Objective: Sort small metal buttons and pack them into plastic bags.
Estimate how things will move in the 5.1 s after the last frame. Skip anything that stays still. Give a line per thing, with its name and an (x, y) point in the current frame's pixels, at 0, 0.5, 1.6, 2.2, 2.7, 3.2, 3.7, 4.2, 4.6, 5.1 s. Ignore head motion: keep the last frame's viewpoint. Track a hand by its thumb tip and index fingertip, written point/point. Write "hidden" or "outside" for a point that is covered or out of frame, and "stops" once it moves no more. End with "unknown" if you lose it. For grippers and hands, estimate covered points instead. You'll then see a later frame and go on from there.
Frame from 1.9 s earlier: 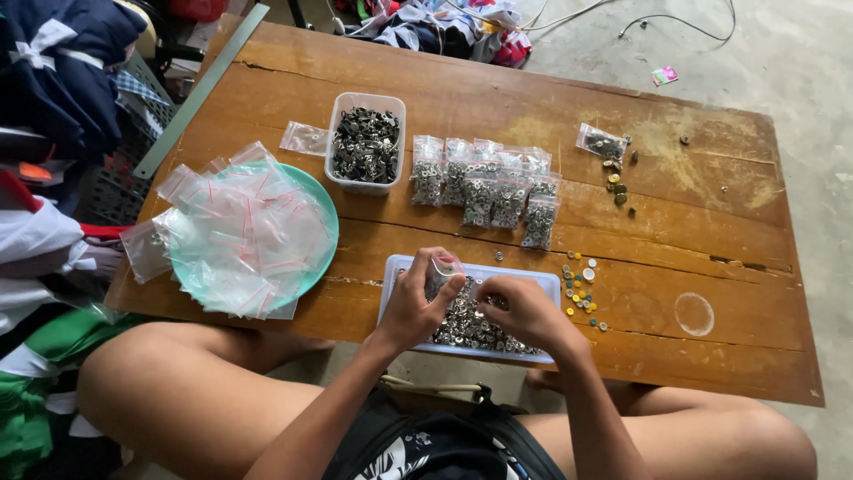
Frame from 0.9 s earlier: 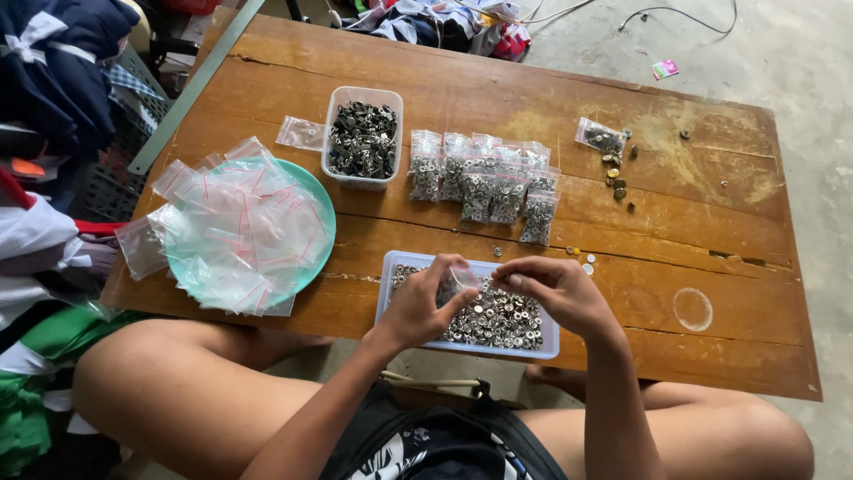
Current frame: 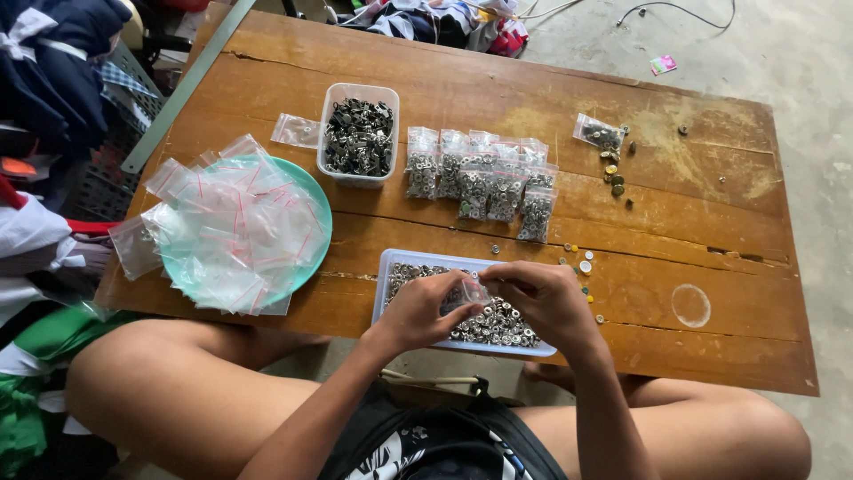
small clear zip bag of silver buttons: (464, 295) (461, 288) (432, 270) (440, 271) (461, 286) (463, 287) (464, 288) (451, 277) stops
left hand: (478, 310)/(473, 292) (480, 304)/(473, 287) (449, 262)/(448, 252) (461, 273)/(457, 258) (475, 298)/(472, 277) (478, 301)/(477, 278) (478, 301)/(475, 279) (473, 284)/(468, 268) (467, 280)/(462, 265) (468, 279)/(463, 265)
right hand: (492, 286)/(482, 274) (483, 277)/(474, 264) (467, 301)/(459, 290) (480, 293)/(472, 281) (490, 273)/(491, 255) (484, 278)/(481, 265) (485, 270)/(484, 257) (494, 267)/(489, 259) (504, 296)/(505, 301) (471, 307)/(468, 295)

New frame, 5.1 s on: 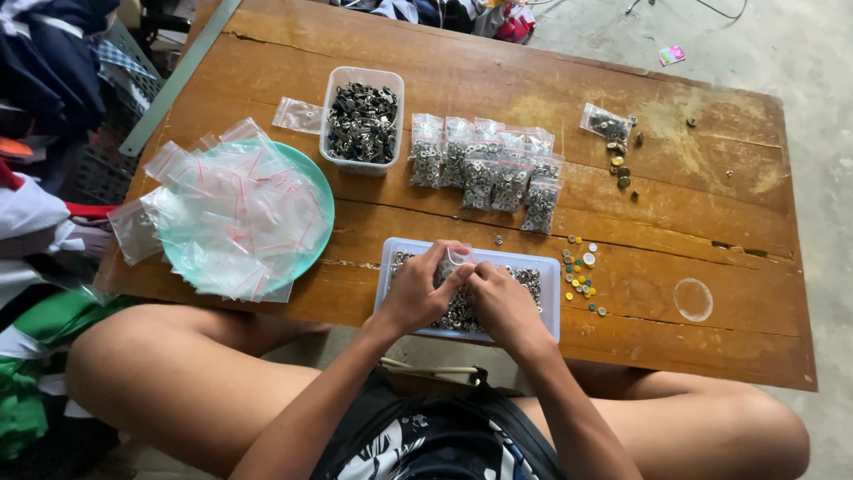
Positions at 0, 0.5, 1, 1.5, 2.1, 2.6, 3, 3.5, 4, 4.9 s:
small clear zip bag of silver buttons: (452, 265) (453, 265) (456, 269) (466, 280) (469, 283) (454, 266) (464, 274) (460, 275) (455, 265) (446, 259)
left hand: (472, 268)/(467, 254) (474, 271)/(468, 255) (475, 276)/(471, 260) (483, 292)/(480, 271) (483, 295)/(483, 276) (472, 272)/(473, 259) (480, 283)/(478, 268) (479, 282)/(479, 270) (467, 281)/(467, 246) (474, 271)/(464, 247)
right hand: (473, 298)/(471, 285) (463, 289)/(472, 285) (491, 282)/(479, 271) (506, 264)/(491, 255) (493, 278)/(480, 265) (510, 289)/(501, 275) (497, 273)/(490, 260) (505, 273)/(494, 259) (475, 312)/(469, 302) (476, 297)/(467, 284)

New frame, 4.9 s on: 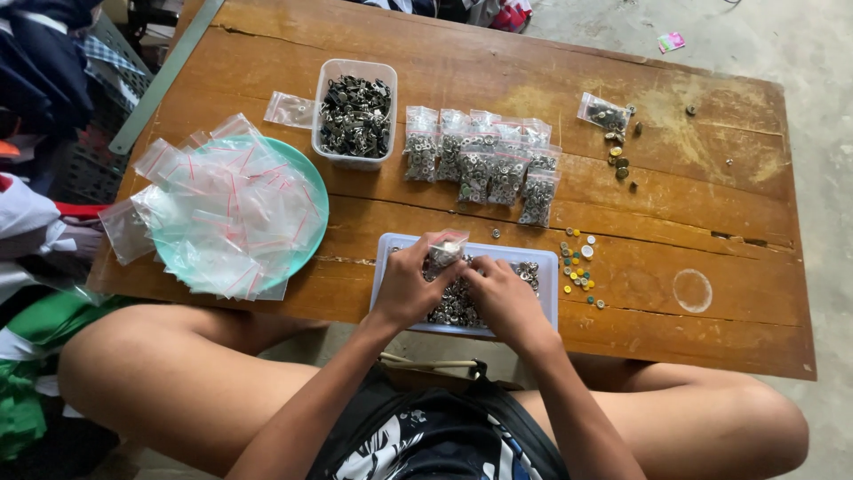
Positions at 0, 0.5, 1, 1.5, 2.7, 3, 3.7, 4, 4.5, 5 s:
small clear zip bag of silver buttons: (443, 253) (448, 263) (447, 262) (467, 274) (434, 251) (435, 250) (438, 254) (453, 265) (467, 275) (467, 276)
left hand: (471, 265)/(460, 241) (471, 267)/(463, 254) (473, 267)/(465, 253) (482, 283)/(477, 263) (457, 249)/(451, 238) (457, 247)/(451, 238) (462, 252)/(457, 242) (473, 270)/(469, 258) (482, 285)/(479, 270) (482, 283)/(482, 270)
right hand: (474, 290)/(464, 278) (473, 298)/(474, 286) (489, 280)/(483, 270) (495, 275)/(485, 259) (481, 281)/(476, 278) (463, 285)/(462, 275) (479, 284)/(473, 275) (495, 265)/(484, 256) (498, 269)/(483, 257) (507, 266)/(495, 255)

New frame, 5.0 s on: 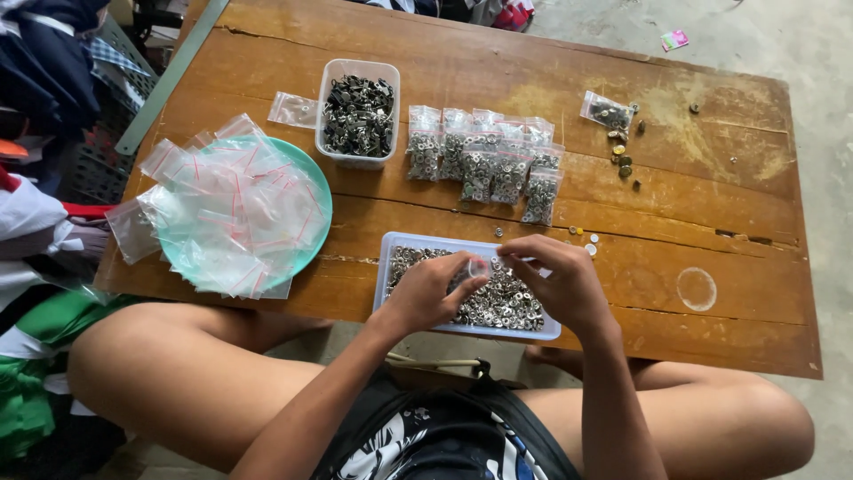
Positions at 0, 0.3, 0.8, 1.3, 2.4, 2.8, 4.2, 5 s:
small clear zip bag of silver buttons: (469, 273) (458, 264) (459, 263) (450, 260) (453, 260) (452, 261) (473, 276) (442, 256)
left hand: (484, 280)/(484, 267) (478, 271)/(478, 256) (477, 269)/(476, 255) (473, 261)/(470, 248) (476, 262)/(472, 249) (479, 262)/(475, 251) (487, 285)/(485, 268) (464, 250)/(459, 242)
right hand: (509, 263)/(497, 252) (512, 277)/(499, 258) (459, 311)/(467, 276) (483, 282)/(468, 265) (505, 275)/(494, 272) (497, 286)/(499, 278) (499, 273)/(497, 263) (482, 294)/(473, 280)

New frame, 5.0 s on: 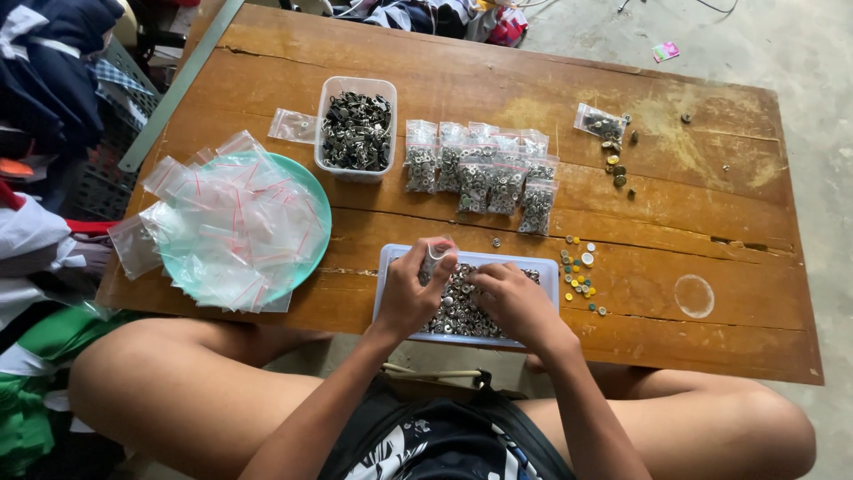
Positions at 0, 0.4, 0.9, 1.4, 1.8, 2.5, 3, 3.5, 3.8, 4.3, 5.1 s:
small clear zip bag of silver buttons: (436, 263) (436, 263) (437, 263) (437, 263) (436, 264) (439, 269) (441, 270) (453, 275) (464, 284) (463, 282) (442, 249)
left hand: (457, 256)/(453, 249) (459, 258)/(454, 252) (460, 259)/(456, 254) (460, 261)/(457, 254) (461, 263)/(458, 258) (464, 264)/(459, 259) (467, 266)/(459, 260) (475, 280)/(469, 269) (484, 296)/(479, 282) (483, 294)/(478, 278) (461, 271)/(449, 233)
right hand: (478, 300)/(468, 286) (494, 306)/(492, 301) (486, 289)/(482, 287) (489, 296)/(483, 287) (489, 294)/(480, 281) (484, 292)/(477, 273) (491, 290)/(476, 280) (508, 270)/(491, 258) (516, 276)/(496, 263) (500, 273)/(483, 260) (478, 288)/(460, 279)

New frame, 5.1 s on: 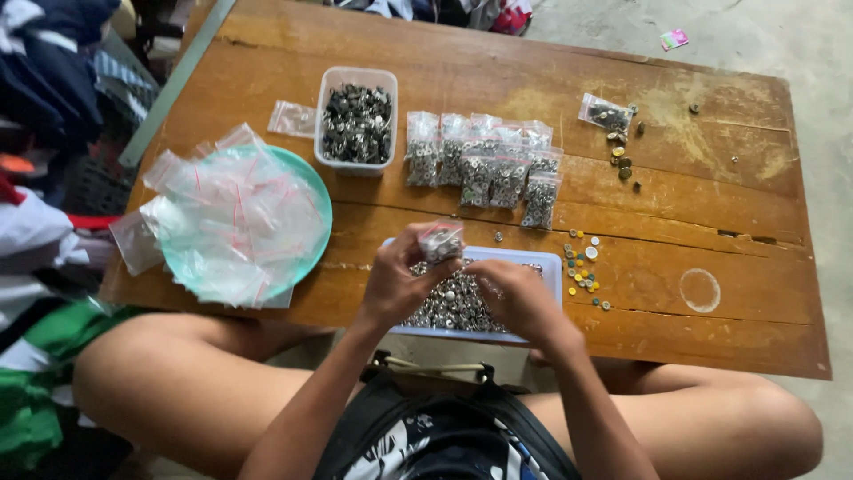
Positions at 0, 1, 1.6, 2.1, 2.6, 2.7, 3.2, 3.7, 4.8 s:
small clear zip bag of silver buttons: (441, 244) (421, 247) (423, 251) (423, 256) (446, 272) (453, 276) (459, 281) (462, 284) (446, 272)
pinch of silver metal buttons: hidden hidden hidden (472, 284) (490, 269) (498, 266) (481, 274) hidden hidden
left hand: (461, 266)/(448, 227) (452, 252)/(435, 228) (453, 254)/(438, 233) (457, 261)/(443, 242) (468, 278)/(456, 258) (471, 286)/(463, 256) (474, 294)/(467, 266) (478, 298)/(471, 270) (466, 277)/(462, 268)
right hand: (478, 283)/(460, 274) (448, 298)/(443, 283) (461, 296)/(449, 287) (469, 289)/(461, 277) (500, 274)/(483, 257) (507, 275)/(489, 257) (492, 276)/(478, 265) (492, 274)/(471, 262) (500, 269)/(478, 265)

